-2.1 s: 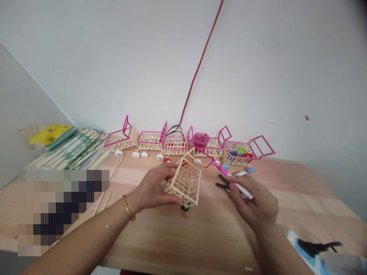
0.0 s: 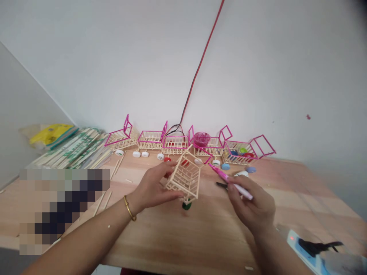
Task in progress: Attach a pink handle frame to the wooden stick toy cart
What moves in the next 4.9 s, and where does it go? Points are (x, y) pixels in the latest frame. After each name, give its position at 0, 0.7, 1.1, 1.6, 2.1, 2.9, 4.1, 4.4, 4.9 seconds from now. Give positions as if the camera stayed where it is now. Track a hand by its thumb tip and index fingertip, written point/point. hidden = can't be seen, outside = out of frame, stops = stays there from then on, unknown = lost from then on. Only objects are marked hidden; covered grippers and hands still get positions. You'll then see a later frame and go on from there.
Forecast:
wooden stick toy cart with bottle-cap wheels: (185, 178) (172, 184) (172, 186) (171, 187) (175, 182) (176, 187) (175, 183) stops
pink and white marker pen: (231, 182) (244, 173) (241, 171) (224, 174) (225, 175) (229, 177) (230, 181) (236, 180) (234, 181)
left hand: (183, 196)/(178, 175) (163, 185)/(172, 158) (166, 204)/(173, 154) (154, 214)/(171, 158) (168, 175)/(172, 156) (165, 169)/(175, 165) (161, 161)/(177, 169) stops
right hand: (229, 184)/(227, 181) (248, 173)/(244, 172) (245, 172)/(241, 171) (227, 175)/(224, 173) (228, 177)/(225, 174) (230, 181)/(227, 176) (232, 185)/(229, 181) (238, 183)/(236, 179) (237, 185)/(234, 180)

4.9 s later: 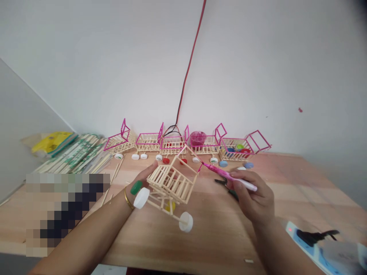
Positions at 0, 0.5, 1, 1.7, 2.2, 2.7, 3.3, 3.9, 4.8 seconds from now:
wooden stick toy cart with bottle-cap wheels: (171, 184) (171, 184) (171, 184) (171, 183) (172, 184) (173, 187) (174, 187) (177, 190) (181, 175)
pink and white marker pen: (229, 176) (230, 177) (230, 177) (227, 182) (225, 182) (227, 181) (224, 180) (223, 181) (233, 174)
left hand: (158, 162)/(174, 170) (158, 161)/(173, 169) (158, 160)/(175, 169) (158, 161)/(173, 168) (157, 161)/(174, 167) (159, 164)/(172, 168) (161, 167)/(172, 167) (168, 176)/(174, 168) (179, 193)/(172, 157)
right hand: (232, 180)/(229, 176) (232, 182)/(230, 177) (232, 182)/(229, 177) (228, 185)/(226, 181) (228, 183)/(225, 180) (229, 183)/(226, 179) (224, 181)/(221, 179) (222, 181)/(219, 180) (232, 176)/(230, 173)

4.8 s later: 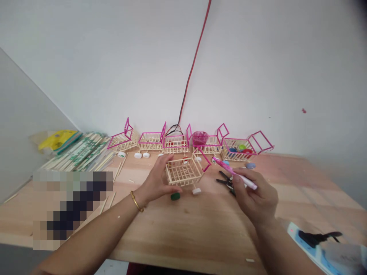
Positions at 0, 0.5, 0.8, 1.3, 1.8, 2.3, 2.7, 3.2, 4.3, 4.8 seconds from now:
wooden stick toy cart with bottle-cap wheels: (183, 173) (183, 175) (184, 175) (187, 177) (188, 180) (189, 182) (190, 184) (193, 189) (195, 191) (195, 191)
pink and white marker pen: (235, 173) (236, 172) (233, 172) (230, 172) (233, 171) (230, 175) (226, 177) (221, 177) (216, 180) (218, 178)
left hand: (181, 191)/(174, 155) (171, 195)/(172, 152) (174, 193)/(175, 157) (178, 193)/(177, 159) (179, 200)/(180, 163) (183, 202)/(186, 170) (184, 204)/(188, 170) (188, 215)/(193, 175) (189, 219)/(195, 177) (189, 221)/(194, 178)
right hand: (233, 175)/(232, 172) (235, 175)/(233, 170) (233, 175)/(231, 170) (231, 175)/(229, 171) (232, 175)/(231, 169) (228, 178)/(226, 173) (225, 181)/(223, 175) (223, 183)/(220, 178) (219, 185)/(213, 180) (221, 184)/(216, 179)

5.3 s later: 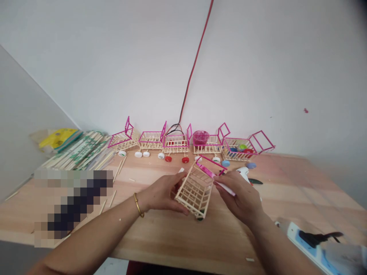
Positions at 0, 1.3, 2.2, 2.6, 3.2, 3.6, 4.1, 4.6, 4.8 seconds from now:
wooden stick toy cart with bottle-cap wheels: (195, 191) (196, 191) (194, 187) (194, 187) (195, 188) (194, 189) (194, 188) (194, 185) (193, 181)
pink and white marker pen: (216, 179) (220, 179) (223, 178) (223, 180) (225, 180) (226, 180) (225, 179) (227, 180) (231, 179)
left hand: (189, 219)/(195, 177) (190, 221)/(196, 179) (190, 213)/(191, 175) (189, 214)/(190, 174) (190, 213)/(191, 175) (190, 213)/(189, 178) (190, 215)/(189, 174) (191, 212)/(189, 173) (193, 207)/(188, 172)
right hand: (218, 185)/(213, 179) (221, 186)/(217, 179) (225, 187)/(222, 179) (224, 189)/(222, 181) (226, 190)/(224, 181) (226, 189)/(224, 181) (226, 188)/(225, 180) (227, 189)/(226, 180) (230, 188)/(229, 180)

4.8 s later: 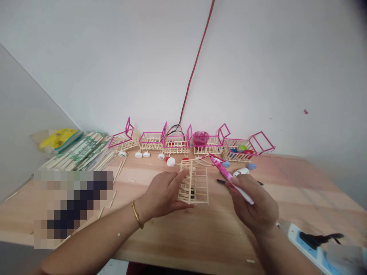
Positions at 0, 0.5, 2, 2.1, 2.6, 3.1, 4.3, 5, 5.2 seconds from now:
pink and white marker pen: (232, 180) (232, 181) (233, 181) (233, 182) (232, 186) (235, 186) (228, 187) (216, 188) (217, 186)
right hand: (230, 188)/(229, 180) (232, 190)/(231, 181) (232, 191)/(231, 183) (232, 190)/(231, 182) (234, 190)/(229, 184) (234, 192)/(230, 184) (227, 192)/(224, 187) (218, 192)/(212, 186) (219, 191)/(213, 185)

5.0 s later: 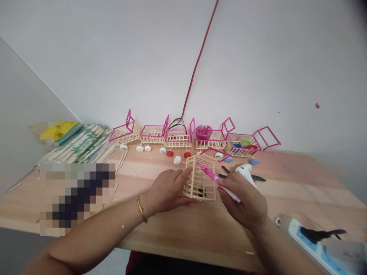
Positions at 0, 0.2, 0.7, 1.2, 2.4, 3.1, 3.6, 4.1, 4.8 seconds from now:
wooden stick toy cart with bottle-cap wheels: (199, 180) (199, 180) (200, 179) (201, 181) (187, 167) (189, 167) (186, 166) stops
pink and white marker pen: (219, 183) (220, 181) (226, 181) (230, 180) (248, 169) (239, 168) (233, 170) (232, 176) (227, 176)
left hand: (197, 204)/(193, 169) (197, 203)/(193, 169) (196, 204)/(192, 170) (197, 205)/(194, 171) (173, 170)/(190, 168) (183, 189)/(187, 160) (174, 177)/(186, 158) (171, 173)/(185, 158) (171, 172)/(186, 158)
right hand: (221, 186)/(215, 181) (222, 186)/(217, 180) (226, 188)/(223, 181) (230, 188)/(228, 180) (257, 160)/(254, 171) (249, 158)/(247, 171) (238, 164)/(240, 169) (232, 169)/(236, 172) (227, 169)/(230, 174)

